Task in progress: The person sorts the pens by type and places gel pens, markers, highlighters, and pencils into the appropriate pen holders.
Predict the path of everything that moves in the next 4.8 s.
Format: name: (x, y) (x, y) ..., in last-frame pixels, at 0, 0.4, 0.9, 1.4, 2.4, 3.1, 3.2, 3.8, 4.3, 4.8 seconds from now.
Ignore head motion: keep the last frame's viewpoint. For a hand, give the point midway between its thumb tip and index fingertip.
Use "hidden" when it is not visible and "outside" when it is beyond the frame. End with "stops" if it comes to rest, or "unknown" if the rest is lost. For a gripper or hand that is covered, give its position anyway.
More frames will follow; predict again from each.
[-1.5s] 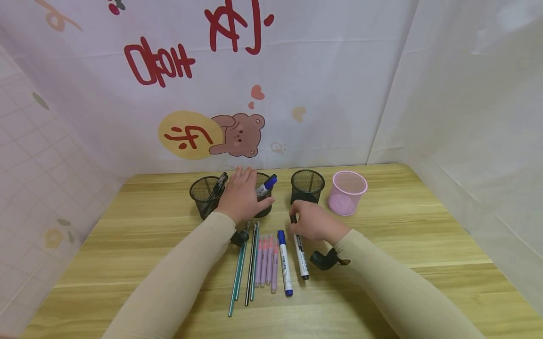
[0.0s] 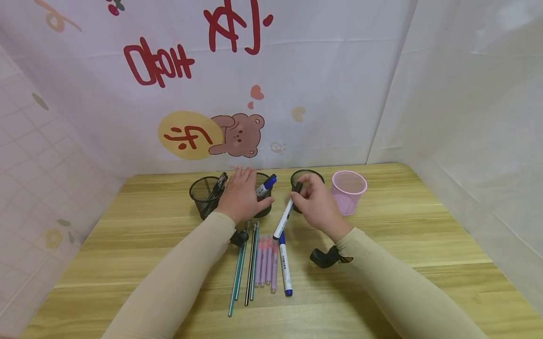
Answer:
white marker with black cap: (287, 213) (288, 203) (290, 192) (293, 183) (290, 176) (284, 177) (283, 178) (278, 181) (272, 185) (268, 187)
right hand: (295, 190) (299, 184) (304, 176) (310, 171) (307, 165) (301, 166) (300, 166) (295, 170) (290, 173) (284, 176)

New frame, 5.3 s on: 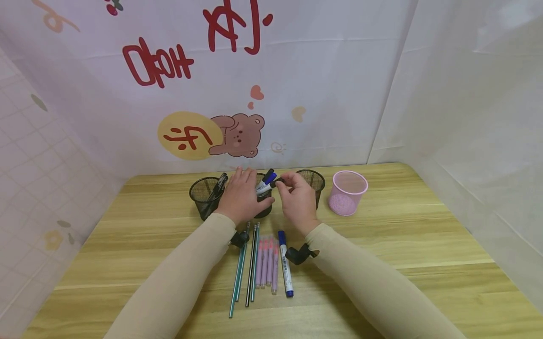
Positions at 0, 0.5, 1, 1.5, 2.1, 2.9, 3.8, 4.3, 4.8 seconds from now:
right hand: (279, 179) (275, 183) (276, 185) (278, 186) (278, 202) (279, 229) (280, 244) stops

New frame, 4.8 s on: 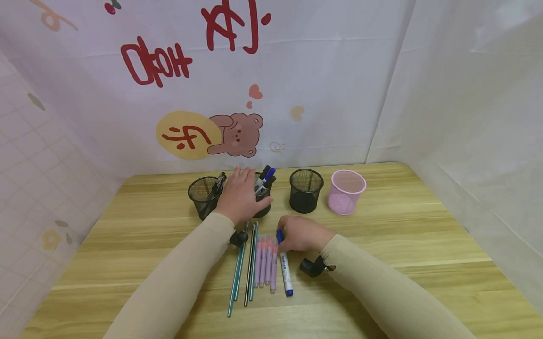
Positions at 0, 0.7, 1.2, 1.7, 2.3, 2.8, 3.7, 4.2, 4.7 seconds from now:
white marker with blue cap: (284, 263) (291, 262) (291, 256) (287, 245) (283, 229) (283, 211) (293, 186) (296, 178) (294, 177)
right hand: (279, 243) (285, 243) (283, 236) (282, 224) (285, 208) (292, 192) (310, 174) (315, 171) (314, 170)

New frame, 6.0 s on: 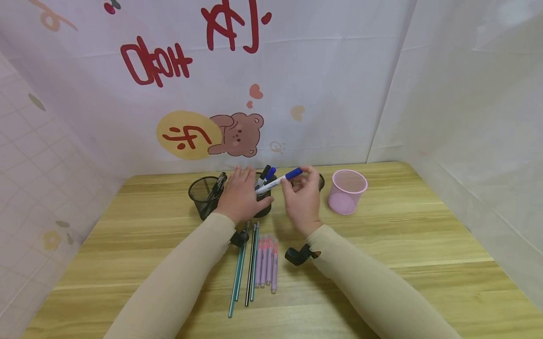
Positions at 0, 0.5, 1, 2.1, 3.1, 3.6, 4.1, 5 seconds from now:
white marker with blue cap: (277, 183) (269, 186) (263, 190) stops
right hand: (291, 173) (282, 175) (276, 181) (278, 183) (299, 169) (301, 175) (300, 180) (298, 184)

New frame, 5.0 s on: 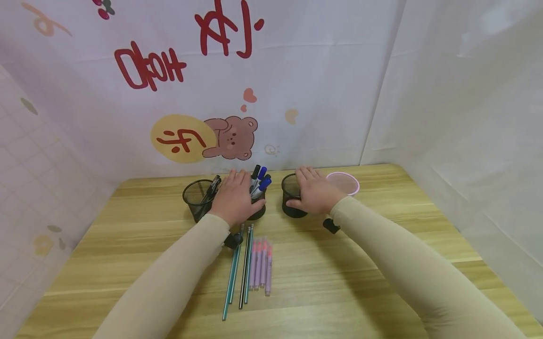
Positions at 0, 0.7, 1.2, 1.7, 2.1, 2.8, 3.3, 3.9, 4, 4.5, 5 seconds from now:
teal pencil: (231, 280) (231, 280) (231, 280) (231, 280) (231, 280) (228, 277) (227, 276) (225, 277) (225, 275) (224, 258) (239, 233)
left hand: (257, 186) (259, 188) (250, 213) (237, 237) (234, 246) (233, 244) (230, 244) (229, 245) (230, 244) (229, 221) (234, 199)

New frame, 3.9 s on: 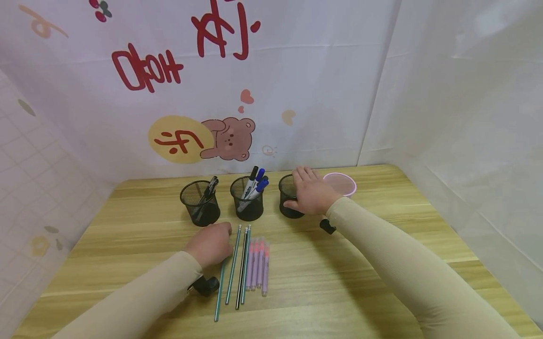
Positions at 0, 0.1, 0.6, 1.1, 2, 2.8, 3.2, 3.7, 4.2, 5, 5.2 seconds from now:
teal pencil: (222, 277) (222, 276) (222, 259) (236, 233) (243, 185) (256, 176) (267, 182) (274, 185) (283, 190) (289, 194) (289, 194)
left hand: (227, 245) (227, 244) (227, 222) (231, 199) (219, 168) (233, 164) (244, 168) (250, 172) (254, 175) (251, 187) (247, 195)

